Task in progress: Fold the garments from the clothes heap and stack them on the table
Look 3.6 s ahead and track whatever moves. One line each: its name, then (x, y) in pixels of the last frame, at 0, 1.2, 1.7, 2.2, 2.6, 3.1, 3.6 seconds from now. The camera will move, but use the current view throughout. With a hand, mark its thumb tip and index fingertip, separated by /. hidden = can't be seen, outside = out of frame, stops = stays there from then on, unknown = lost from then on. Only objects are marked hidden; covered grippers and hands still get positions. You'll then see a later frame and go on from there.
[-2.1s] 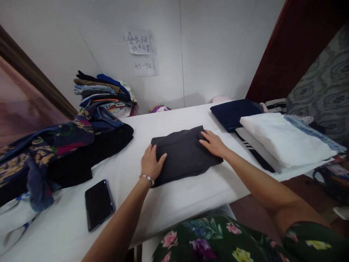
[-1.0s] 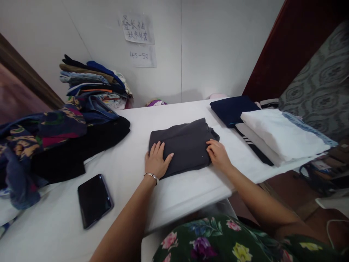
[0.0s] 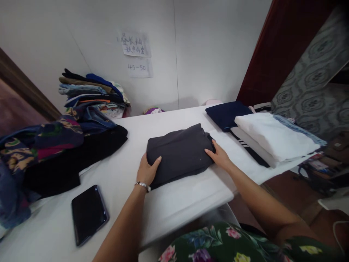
left hand: (160, 157)/(148, 152) (158, 157)/(145, 155) (156, 158)/(160, 161) (157, 160)/(160, 160) (158, 160)/(161, 159) (162, 163)/(163, 159) (167, 166)/(163, 158)
right hand: (206, 150)/(210, 140) (180, 139)/(181, 131) (184, 138)/(185, 133) (219, 158)/(220, 152) (208, 162)/(200, 166) (203, 153)/(193, 153) (194, 157)/(190, 156)

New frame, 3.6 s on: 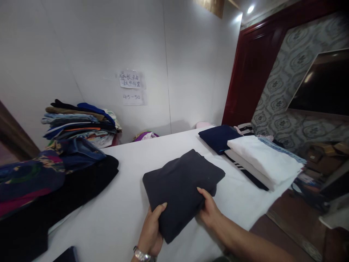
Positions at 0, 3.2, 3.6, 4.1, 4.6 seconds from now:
dark grey folded garment: (182, 188) (208, 137) stops
blue patterned denim shirt: (45, 171) (45, 171) (45, 171) (45, 171) outside
left hand: (169, 204)/(163, 193) (174, 200)/(172, 201) (178, 203)/(176, 203) (120, 195)/(122, 194) (28, 203)/outside
right hand: (197, 188)/(192, 187) (206, 164)/(203, 157) (184, 203)/(176, 196) (183, 208)/(175, 200) (184, 205)/(175, 199)

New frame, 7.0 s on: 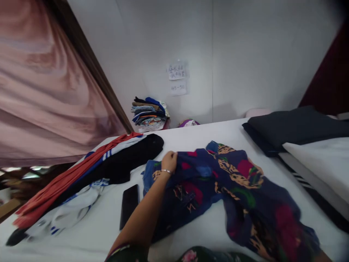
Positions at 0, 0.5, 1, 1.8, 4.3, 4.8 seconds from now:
blue patterned denim shirt: (221, 189) (211, 184) (207, 185) (198, 191) hidden (201, 132)
left hand: (176, 152)/(177, 156) (202, 152)/(201, 152) (223, 163)/(219, 162) (174, 153)/(169, 147) unknown

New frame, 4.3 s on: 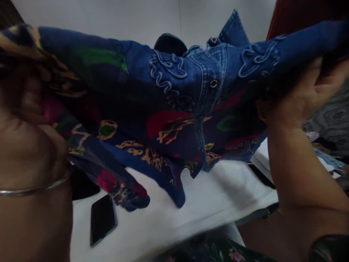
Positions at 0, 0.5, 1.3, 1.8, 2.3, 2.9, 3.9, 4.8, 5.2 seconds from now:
blue patterned denim shirt: hidden (178, 127) (181, 167) (183, 167) (184, 168) (185, 168) (185, 170) (180, 170) (180, 170)

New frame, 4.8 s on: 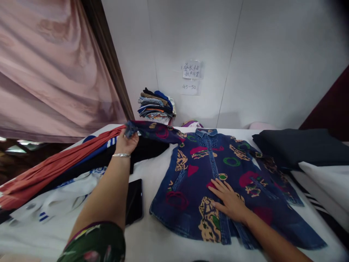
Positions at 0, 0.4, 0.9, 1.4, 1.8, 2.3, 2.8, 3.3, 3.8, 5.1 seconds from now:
blue patterned denim shirt: (215, 182) (212, 180) (212, 180) (212, 182) (215, 181) (208, 181) (208, 181) (211, 180) (216, 182) (202, 178)
left hand: (136, 132)/(139, 133) (166, 137)/(169, 138) (185, 159)/(181, 153) (184, 159)/(181, 154) (184, 159)/(181, 154) (223, 161)/(222, 163) (234, 173)/(234, 173) (241, 171)/(240, 177) (232, 133)/(230, 133) unknown
right hand: (212, 204)/(208, 188) (212, 204)/(207, 187) (227, 187)/(221, 180) (282, 182)/(281, 179) (291, 155)/(284, 151) (241, 181)/(233, 184) (244, 179)/(240, 173) (243, 183)/(236, 174) (286, 207)/(283, 197) (222, 185)/(218, 174)

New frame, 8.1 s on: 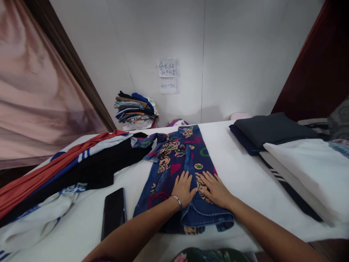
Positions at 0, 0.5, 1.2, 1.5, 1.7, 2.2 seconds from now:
blue patterned denim shirt: (180, 175) (180, 175) (180, 179) (180, 179) (180, 180) (182, 181)
left hand: (198, 190)/(193, 176) (211, 218)/(211, 196) (157, 153)/(155, 152) (155, 157)/(152, 157) (152, 153)/(152, 152) (188, 153)/(191, 152)
right hand: (201, 191)/(200, 177) (196, 186)/(194, 175) (213, 235)/(201, 216) (213, 232)/(201, 215) (213, 231)/(201, 214) (217, 181)/(211, 175)

